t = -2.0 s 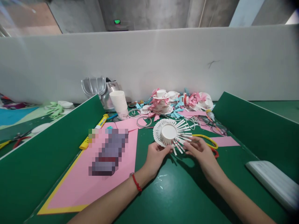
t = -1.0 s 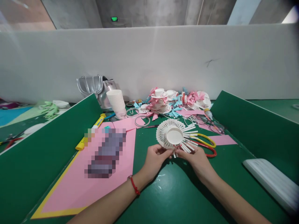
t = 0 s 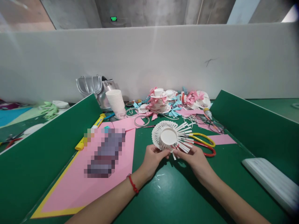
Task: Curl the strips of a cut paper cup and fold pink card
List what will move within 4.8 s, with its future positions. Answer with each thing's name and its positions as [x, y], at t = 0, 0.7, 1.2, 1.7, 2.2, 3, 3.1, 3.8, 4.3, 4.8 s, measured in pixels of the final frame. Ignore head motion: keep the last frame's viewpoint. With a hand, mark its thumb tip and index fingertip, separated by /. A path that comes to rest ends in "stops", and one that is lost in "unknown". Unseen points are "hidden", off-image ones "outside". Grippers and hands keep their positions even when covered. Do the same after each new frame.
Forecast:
right hand: [173, 151]/[173, 146] [174, 152]/[170, 151] [176, 151]/[170, 149] [174, 151]/[170, 148] [172, 151]/[175, 150] [174, 147]/[176, 149] [174, 147]/[176, 148] [171, 152]/[175, 145] [174, 148]/[179, 148] [174, 148]/[180, 149]

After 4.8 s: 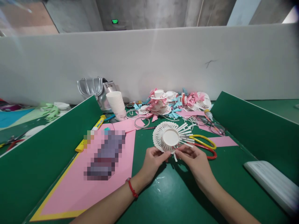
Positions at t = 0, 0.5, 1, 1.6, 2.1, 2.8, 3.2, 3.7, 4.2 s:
white paper cup cut into strips: [170, 138] [167, 139] [171, 138] [168, 140] [164, 138] [162, 138] [162, 138] [165, 138] [166, 139]
left hand: [173, 152]/[171, 157] [174, 154]/[172, 155] [165, 145]/[166, 151] [173, 153]/[171, 155] [172, 152]/[170, 151] [170, 149]/[169, 146] [169, 148]/[169, 145] [172, 150]/[171, 151] [174, 153]/[172, 154]
right hand: [174, 151]/[180, 151] [172, 153]/[178, 150] [175, 151]/[181, 147] [173, 153]/[179, 149] [171, 154]/[176, 151] [170, 158]/[172, 156] [174, 157]/[170, 156] [174, 154]/[171, 155] [173, 151]/[176, 152]

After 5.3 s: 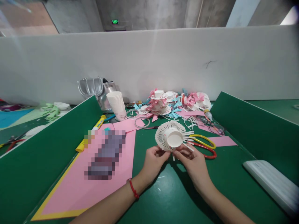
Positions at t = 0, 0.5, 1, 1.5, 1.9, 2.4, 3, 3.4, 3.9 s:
white paper cup cut into strips: [172, 138] [169, 136] [168, 137] [164, 136] [164, 138] [165, 137] [163, 138] [162, 138] [166, 141]
left hand: [172, 153]/[171, 151] [171, 151]/[170, 150] [173, 151]/[170, 151] [170, 149]/[168, 150] [172, 151]/[170, 148] [163, 144]/[164, 142] [168, 146]/[173, 145] [171, 150]/[170, 144] [175, 154]/[173, 144]
right hand: [172, 153]/[179, 151] [172, 152]/[176, 151] [170, 153]/[175, 153] [173, 151]/[176, 153] [171, 153]/[173, 154] [173, 152]/[176, 154] [171, 154]/[173, 156] [169, 156]/[171, 158] [173, 151]/[177, 141]

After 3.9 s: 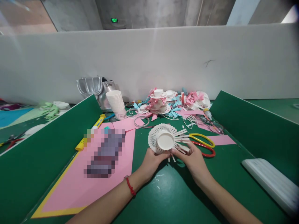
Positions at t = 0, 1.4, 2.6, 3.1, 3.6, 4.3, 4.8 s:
white paper cup cut into strips: [165, 139] [169, 138] [159, 136] [159, 136] stops
left hand: [174, 153]/[172, 143] [175, 156]/[175, 149] [167, 147]/[165, 146] [167, 147]/[164, 147] [165, 146]/[164, 146] [165, 145]/[164, 144] [165, 144]/[165, 142]
right hand: [172, 149]/[176, 140] [173, 148]/[178, 140] [196, 145]/[200, 136] unknown

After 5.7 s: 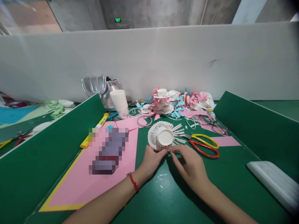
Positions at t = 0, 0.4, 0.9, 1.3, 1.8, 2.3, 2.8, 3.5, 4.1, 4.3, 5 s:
white paper cup cut into strips: [164, 137] [167, 139] [171, 136] [173, 136] [168, 134] [172, 135] [168, 136] [168, 135] [167, 136] [167, 136] [164, 135]
left hand: [171, 147]/[169, 142] [171, 150]/[173, 142] [175, 152]/[174, 147] [174, 151]/[175, 147] [173, 149]/[172, 146] [174, 152]/[174, 149] [173, 150]/[172, 147] [172, 149]/[172, 146] [172, 148]/[171, 146] stops
right hand: [174, 154]/[171, 153] [176, 152]/[173, 152] [174, 147]/[177, 150] [173, 148]/[178, 148] [177, 144]/[181, 135] [177, 147]/[181, 136] [174, 149]/[179, 139] stops

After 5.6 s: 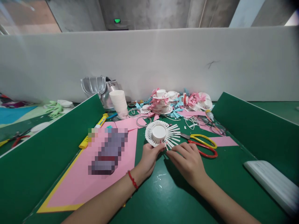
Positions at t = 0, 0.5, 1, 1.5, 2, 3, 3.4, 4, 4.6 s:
white paper cup cut into strips: [159, 134] [161, 134] [164, 136] [169, 138] [164, 136] [168, 136] [169, 135] [167, 134] [165, 136]
left hand: [167, 145]/[165, 144] [167, 145]/[166, 145] [169, 147]/[168, 148] [172, 150]/[171, 151] [170, 147]/[169, 146] [172, 149]/[172, 150] [173, 149]/[172, 147] [171, 148]/[170, 146] [169, 147]/[167, 149]
right hand: [171, 152]/[168, 154] [171, 152]/[169, 156] [172, 150]/[171, 153] [174, 147]/[175, 149] [171, 153]/[175, 148] [172, 149]/[174, 150] [173, 148]/[178, 149] [172, 149]/[178, 147] [172, 151]/[178, 148]

